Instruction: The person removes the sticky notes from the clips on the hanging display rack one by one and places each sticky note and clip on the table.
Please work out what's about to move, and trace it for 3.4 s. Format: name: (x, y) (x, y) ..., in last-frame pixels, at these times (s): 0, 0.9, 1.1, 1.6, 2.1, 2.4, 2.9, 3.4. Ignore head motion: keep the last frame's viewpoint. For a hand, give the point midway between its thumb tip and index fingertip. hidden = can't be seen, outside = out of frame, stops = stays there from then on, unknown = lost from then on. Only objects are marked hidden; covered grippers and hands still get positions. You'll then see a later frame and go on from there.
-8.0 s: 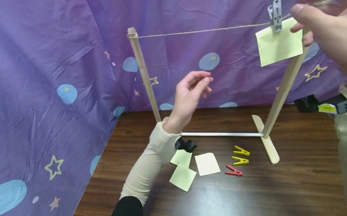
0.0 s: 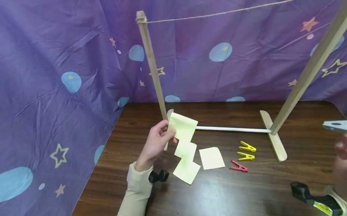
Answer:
pale yellow sticky note: (182, 127) (189, 135) (193, 139) (196, 143) (196, 143) (195, 144) (196, 144) hidden
gray plastic clothespin: hidden (330, 120) (310, 121) (271, 132) (265, 141) (264, 143) (262, 142) hidden
left hand: (181, 129) (188, 133) (192, 134) (197, 139) (196, 140) (194, 139) (197, 144) unknown

